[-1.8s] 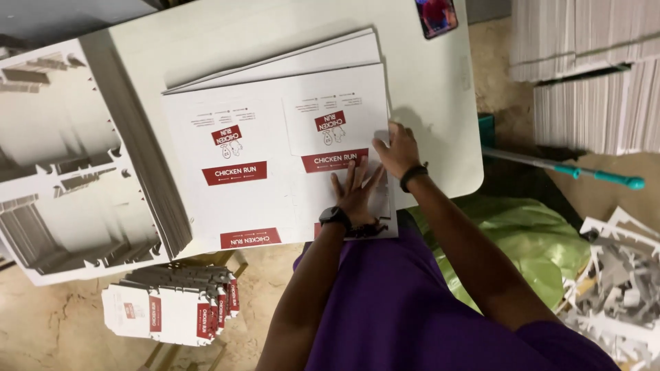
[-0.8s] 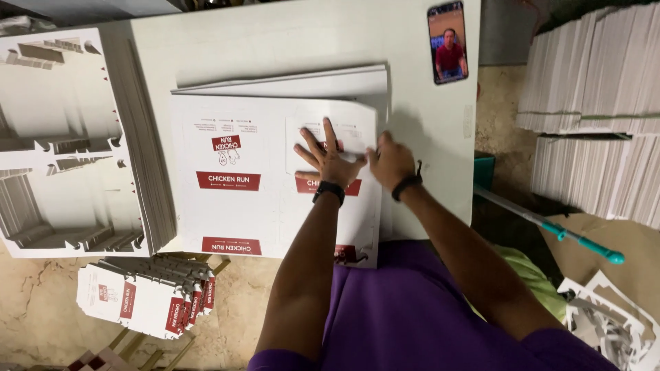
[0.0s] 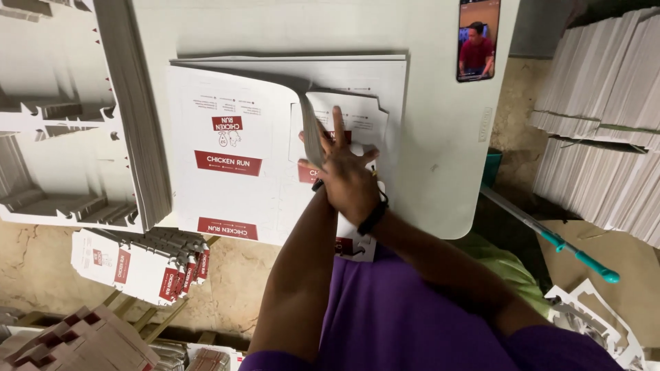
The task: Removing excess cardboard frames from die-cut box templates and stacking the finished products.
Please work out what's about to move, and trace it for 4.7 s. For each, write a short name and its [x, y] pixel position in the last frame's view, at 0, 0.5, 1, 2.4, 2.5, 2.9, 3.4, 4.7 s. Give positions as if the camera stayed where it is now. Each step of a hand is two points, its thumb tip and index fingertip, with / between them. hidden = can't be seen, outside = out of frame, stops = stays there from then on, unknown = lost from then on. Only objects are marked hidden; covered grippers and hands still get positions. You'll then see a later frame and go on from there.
bunch of die-cut cardboard sheet frames: [273, 163] [281, 168] [280, 162] [266, 165] [261, 165] [274, 165] [274, 163] [205, 174]
bunch of Chicken Run box templates: [338, 173] [334, 175] [336, 173] [324, 176] [313, 178] [317, 180] [325, 175] [339, 173]
bunch of Chicken Run box templates: [227, 163] [227, 163] [227, 163] [221, 163] [220, 161] [240, 156] [241, 159] [188, 178]
left hand: [377, 153]/[333, 106] [381, 162]/[339, 109] [377, 161]/[337, 115] [326, 163]/[322, 143] [307, 147]/[303, 126] [298, 110]/[294, 75] [297, 103]/[289, 93] [217, 212]/[222, 217]
right hand: [343, 152]/[352, 142] [378, 148]/[378, 147] [389, 127]/[381, 157] [363, 144]/[355, 147] [348, 147]/[349, 148] [295, 175]/[310, 167] [310, 156]/[310, 179] [300, 172]/[315, 185]

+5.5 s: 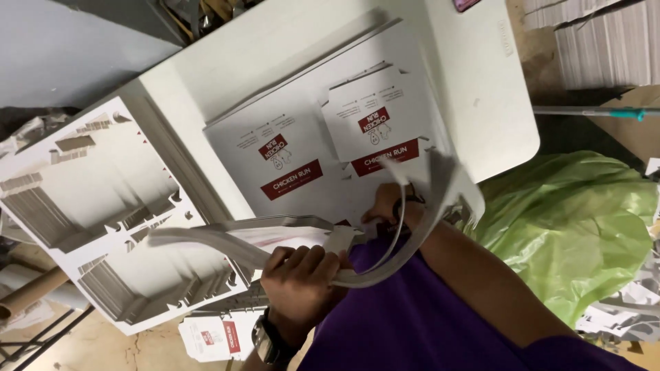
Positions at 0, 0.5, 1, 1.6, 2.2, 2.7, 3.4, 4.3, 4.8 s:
bunch of die-cut cardboard sheet frames: [309, 242] [325, 174] [331, 166] [330, 179] [333, 169] [334, 175] [332, 174] [334, 183] [331, 180]
bunch of Chicken Run box templates: [386, 158] [382, 159] [385, 160] [387, 161] [390, 166] [385, 176] [385, 171] [385, 159] [384, 167]
bunch of Chicken Run box templates: [263, 245] [283, 194] [286, 183] [303, 180] [290, 182] [290, 184] [290, 188] [294, 194] [289, 197]
left hand: [343, 248]/[329, 267] [332, 229]/[319, 223] [333, 242]/[338, 242] [383, 252]/[376, 244] [370, 228]/[372, 232] [388, 224]/[385, 230] [381, 237]/[385, 244] [368, 241]/[382, 260] [350, 241]/[367, 253]
right hand: [359, 213]/[383, 211] [353, 221]/[377, 224] [364, 229]/[378, 225] [370, 219]/[380, 217] [365, 228]/[380, 223] [373, 249]/[397, 238] [370, 245]/[392, 241] [378, 233]/[392, 229] [374, 240]/[389, 240]

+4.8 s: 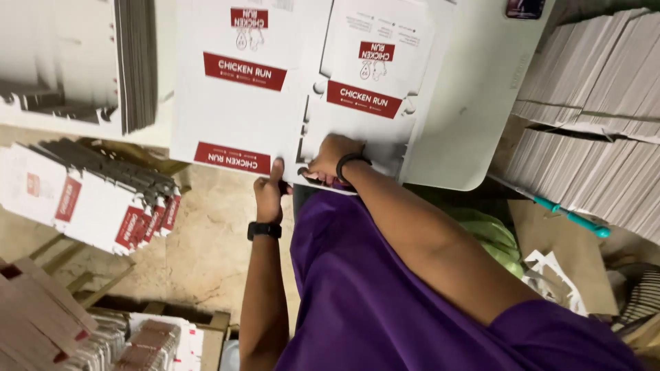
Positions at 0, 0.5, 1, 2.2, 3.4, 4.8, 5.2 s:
bunch of die-cut cardboard sheet frames: [301, 85] [302, 85] [306, 73] [308, 70] [315, 78] [292, 91] [292, 91]
bunch of Chicken Run box templates: [363, 100] [363, 103] [365, 97] [368, 93] [390, 96] [469, 102] [6, 308]
bunch of Chicken Run box templates: [244, 72] [243, 75] [248, 69] [261, 72] stops
left hand: [279, 159]/[287, 182] [284, 156]/[292, 182] [298, 163]/[282, 163] [392, 203]/[419, 192] [339, 201]/[353, 181] [377, 217]/[376, 230] outside
right hand: [306, 167]/[319, 178] [304, 170]/[323, 179] [385, 168]/[386, 169] [420, 172]/[397, 170] [422, 175]/[418, 181] [598, 271]/[610, 267] [513, 185]/[493, 152]

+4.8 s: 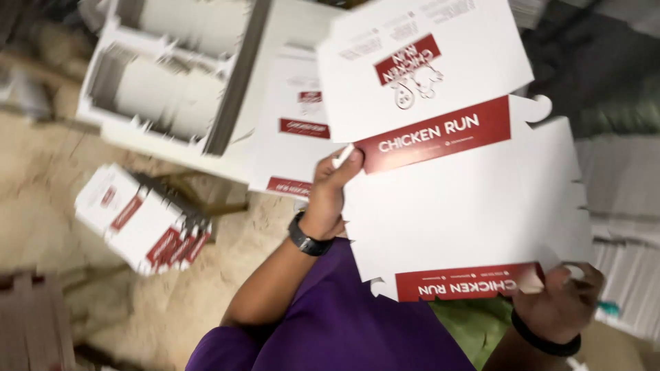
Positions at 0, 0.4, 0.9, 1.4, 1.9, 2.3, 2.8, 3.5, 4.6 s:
bunch of die-cut cardboard sheet frames: [304, 124] [304, 124] [304, 124] [304, 124] [304, 124] [304, 124] [304, 124] [304, 124] [357, 123]
bunch of Chicken Run box templates: [438, 139] [96, 216] [74, 264] [98, 215] [162, 210] [157, 205] [136, 211] [128, 208] [134, 204]
left hand: [361, 157]/[360, 169] [72, 275]/[93, 283] [48, 286]/[62, 284] [50, 242]/[56, 247] [181, 264]/[193, 273] [186, 245]/[188, 246] [175, 243]/[177, 246] [170, 237]/[183, 236] [225, 210]/[231, 230]
right hand: [555, 275]/[563, 270] [467, 185]/[457, 172] [300, 191]/[298, 186] [293, 212]/[291, 209] [328, 214]/[328, 213] [328, 208]/[332, 208] [313, 206]/[316, 207] [321, 219]/[325, 220] [368, 125]/[374, 123]

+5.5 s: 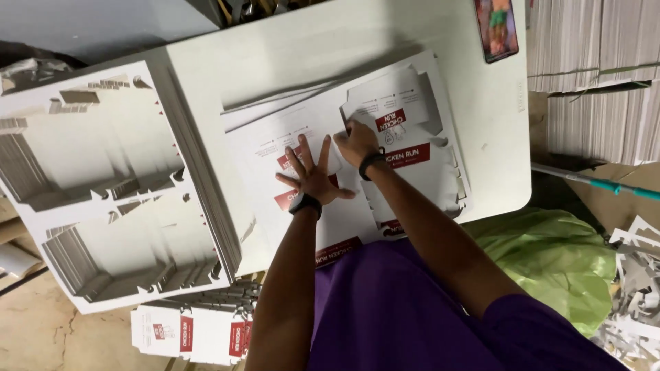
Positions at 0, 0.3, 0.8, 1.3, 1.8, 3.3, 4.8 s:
bunch of die-cut cardboard sheet frames: [351, 163] [351, 161] [353, 161] [333, 167] [347, 161] [323, 163] [349, 168]
left hand: [353, 196]/[328, 136] [353, 194]/[326, 137] [355, 190]/[325, 140] [341, 186]/[323, 153] [355, 191]/[325, 142] [340, 187]/[325, 150] [256, 171]/[251, 174]
right hand: [335, 136]/[344, 133] [328, 138]/[348, 132] [318, 132]/[339, 133] [311, 171]/[320, 158] [323, 126]/[322, 146] [316, 146]/[312, 177] [257, 188]/[272, 197]

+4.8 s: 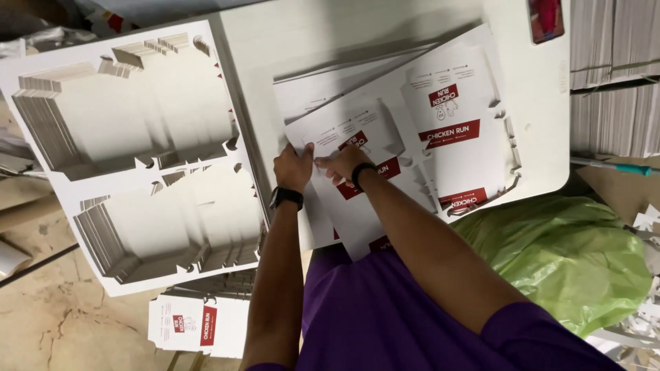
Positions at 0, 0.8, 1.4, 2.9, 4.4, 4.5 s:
left hand: [313, 147]/[303, 152] [340, 168]/[324, 182] [313, 157]/[328, 169] [317, 194]/[301, 187] [363, 228]/[344, 228] [361, 229]/[343, 229]
right hand: [315, 163]/[329, 174] [330, 148]/[343, 154] [333, 195]/[349, 204] [337, 193]/[348, 200] [376, 245]/[384, 244] [375, 244]/[382, 243]

